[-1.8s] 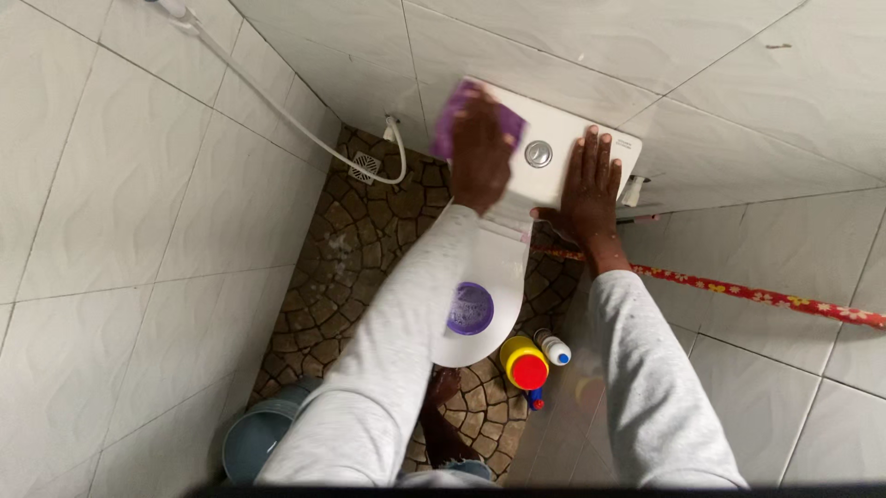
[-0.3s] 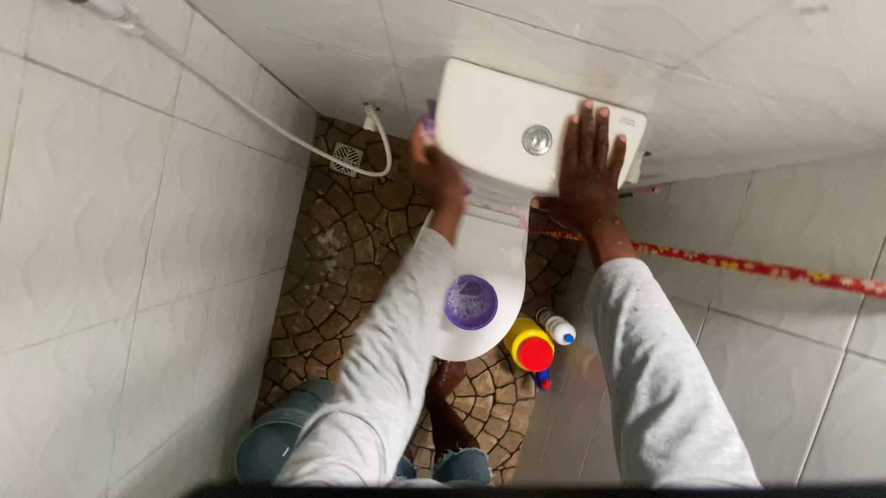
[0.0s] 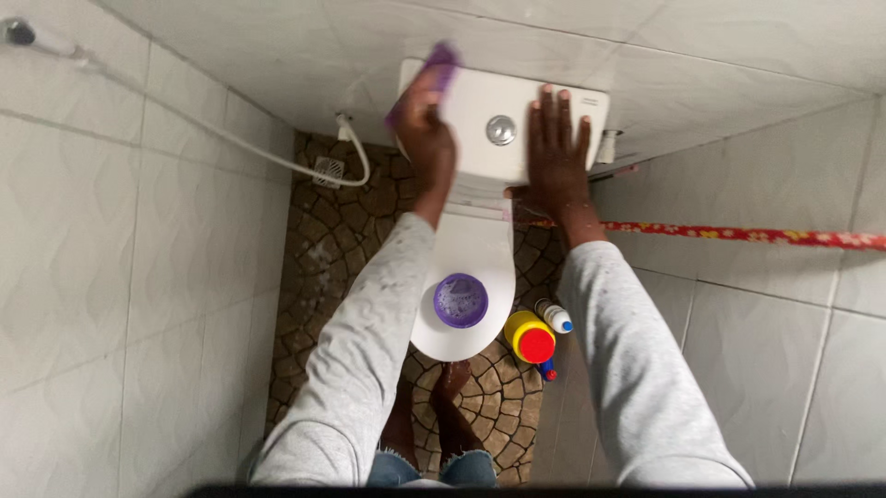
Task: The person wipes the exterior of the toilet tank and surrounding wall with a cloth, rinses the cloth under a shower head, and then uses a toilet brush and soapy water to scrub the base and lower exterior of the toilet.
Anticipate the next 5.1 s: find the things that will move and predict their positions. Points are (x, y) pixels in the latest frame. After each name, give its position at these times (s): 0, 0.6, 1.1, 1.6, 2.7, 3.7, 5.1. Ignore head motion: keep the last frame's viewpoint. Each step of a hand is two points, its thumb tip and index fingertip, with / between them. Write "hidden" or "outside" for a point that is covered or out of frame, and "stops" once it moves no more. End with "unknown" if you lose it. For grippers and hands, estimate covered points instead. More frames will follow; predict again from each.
purple cloth: (429, 80) (506, 130) (581, 119) (544, 181) (558, 378) outside outside
left hand: (439, 93)/(444, 82) (476, 135)/(469, 85) (500, 149)/(484, 69) (484, 170)/(488, 85) (386, 419)/(393, 340) outside outside
right hand: (504, 200)/(536, 104) (508, 203)/(542, 148) (546, 141)/(568, 108) (554, 182)/(528, 192) (562, 402)/(556, 384) outside outside

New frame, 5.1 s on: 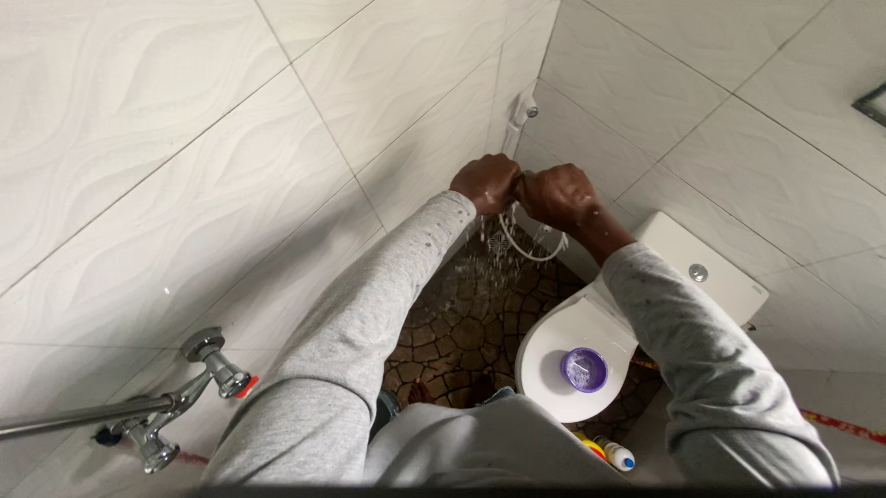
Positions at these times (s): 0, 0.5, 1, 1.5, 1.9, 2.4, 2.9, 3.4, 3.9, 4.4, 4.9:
purple cloth: (521, 188) (498, 208) (419, 301) (309, 422) (274, 447) (281, 460) (265, 463) (233, 441) (235, 391) (230, 395) (243, 409)
red tap handle: (246, 387) (246, 387) (246, 387) (219, 379) (201, 373) (261, 447) stops
left hand: (507, 199)/(504, 194) (508, 228)/(500, 208) (358, 324)/(353, 334) (210, 359)/(216, 357) (211, 357)/(215, 358) (264, 475)/(271, 469) (244, 465)/(246, 462) (205, 431)/(219, 433) (212, 391)/(218, 387) (233, 408)/(236, 397) (209, 388)/(221, 389)
right hand: (526, 190)/(541, 195) (494, 205)/(509, 208) (426, 294)/(433, 297) (317, 404)/(311, 410) (278, 432)/(272, 434) (282, 456)/(281, 460) (282, 453)/(284, 451) (234, 436)/(238, 432) (236, 414)/(241, 410) (243, 364)/(236, 378) (243, 401)/(237, 401)

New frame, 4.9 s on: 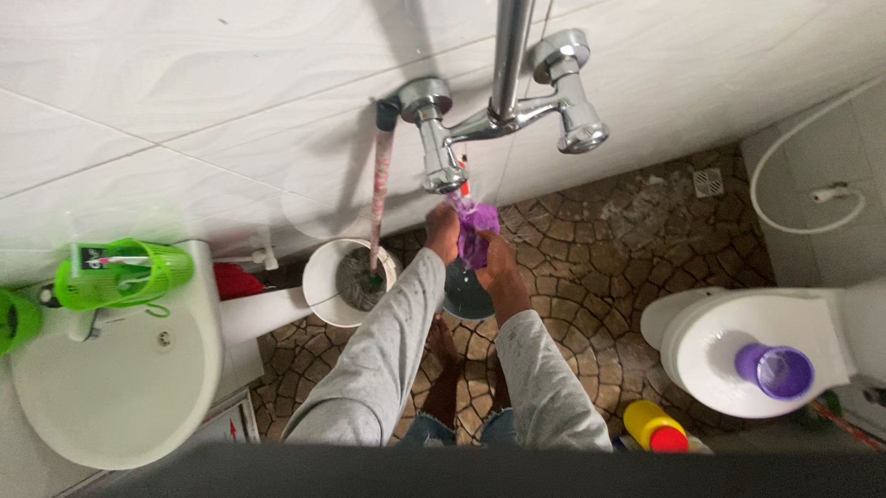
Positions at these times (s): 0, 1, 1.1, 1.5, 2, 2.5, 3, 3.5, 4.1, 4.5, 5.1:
purple cloth: (476, 232) (495, 209) (494, 215) (511, 247) (653, 266) (707, 211) (643, 253) (728, 297) outside outside outside
red tap handle: (464, 183) (488, 169) (487, 170) (471, 168) (456, 166) (456, 166) (456, 166) (456, 166) (456, 166) (456, 166) hidden
left hand: (459, 192)/(466, 200) (483, 203)/(491, 185) (486, 196)/(493, 182) (466, 172)/(483, 171) (529, 246)/(507, 230) (592, 279)/(567, 272) (648, 273)/(633, 240) (732, 254)/(710, 255) outside outside outside
right hand: (478, 224)/(471, 220) (499, 205)/(491, 194) (501, 203)/(490, 190) (535, 233)/(520, 227) (643, 245)/(630, 245) (707, 201)/(688, 231) (677, 230)/(646, 212) (779, 298)/(761, 273) outside outside outside

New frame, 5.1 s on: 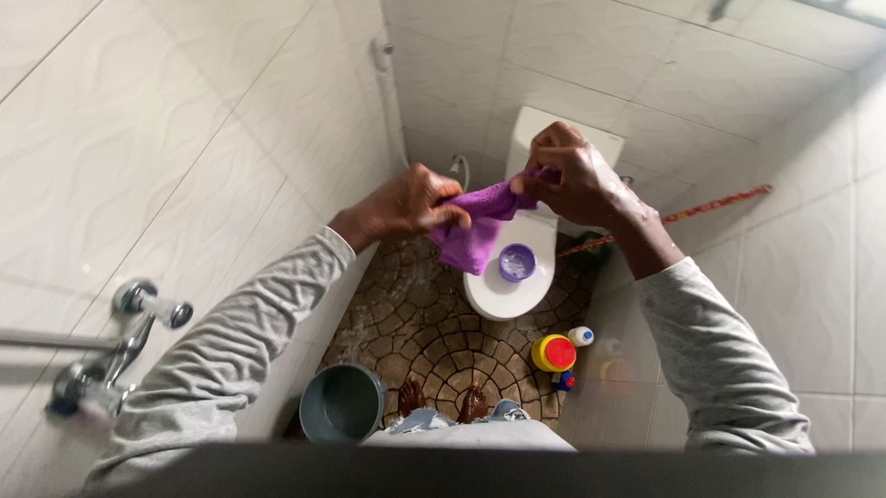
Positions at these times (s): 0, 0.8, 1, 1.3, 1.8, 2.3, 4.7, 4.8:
purple cloth: (478, 221) (494, 203) (515, 200) (528, 220) (525, 204) (520, 212) hidden hidden
left hand: (466, 221)/(457, 216) (507, 163)/(497, 159) (475, 147)/(477, 153) (476, 155)/(460, 165) (481, 133)/(477, 145) (584, 134)/(580, 154) outside outside
right hand: (514, 188)/(535, 181) (559, 169)/(552, 186) (591, 172)/(586, 189) (603, 210)/(590, 195) (607, 188)/(592, 191) (555, 155)/(554, 141) unknown

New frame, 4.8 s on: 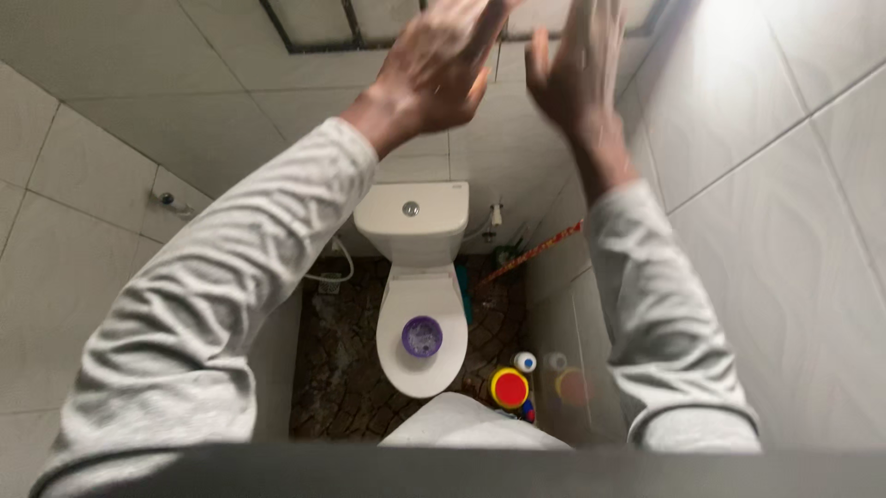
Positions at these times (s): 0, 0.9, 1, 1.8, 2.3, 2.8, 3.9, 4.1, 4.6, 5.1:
broom with red floral handle: (536, 252) (537, 226) (514, 219) (493, 228) stops
toilet brush: hidden (522, 229) (522, 229) (522, 229) (522, 229) (502, 274) (516, 325) (512, 367) outside outside
green toilet brush holder: (505, 259) (505, 259) (505, 259) (505, 259) (505, 259) (497, 252) (516, 268) (506, 299) (473, 484) outside
left hand: (479, 58)/(504, 5) (405, 265)/(409, 240) (418, 258)/(422, 233) (470, 262)/(470, 246) (424, 302)/(424, 298) (411, 311)/(411, 311) (467, 318)/(468, 309) (477, 365)/(477, 356) outside/(485, 485) outside
right hand: (554, 29)/outside (564, 172)/(576, 170) (541, 160)/(547, 162) (520, 236)/(523, 238) (538, 230)/(546, 221) (508, 252)/(515, 255) (519, 365)/(521, 375) (515, 405)/(514, 411) outside outside

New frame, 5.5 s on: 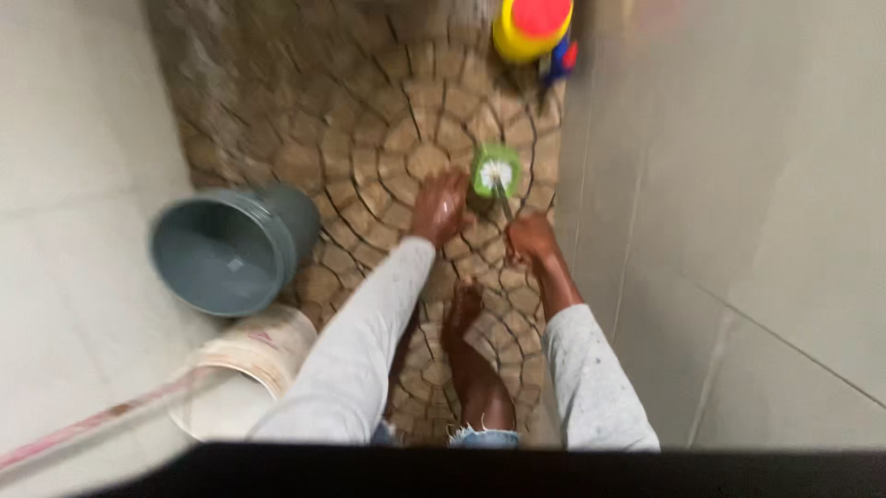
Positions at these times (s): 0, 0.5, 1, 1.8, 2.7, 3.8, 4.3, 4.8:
toilet brush: (505, 206) (502, 197) (511, 211) (462, 279) outside outside outside (5, 414)
left hand: (467, 218)/(466, 170) (482, 196)/(488, 151) (456, 224)/(437, 160) (328, 333)/(273, 273) (162, 85)/(196, 107) outside/(139, 13) (11, 140)/(75, 148) (165, 362)/(195, 366)
right hand: (510, 231)/(510, 241) (514, 223)/(515, 233) (529, 247)/(524, 258) (519, 316)/(496, 318) (165, 143)/(188, 191) outside outside outside

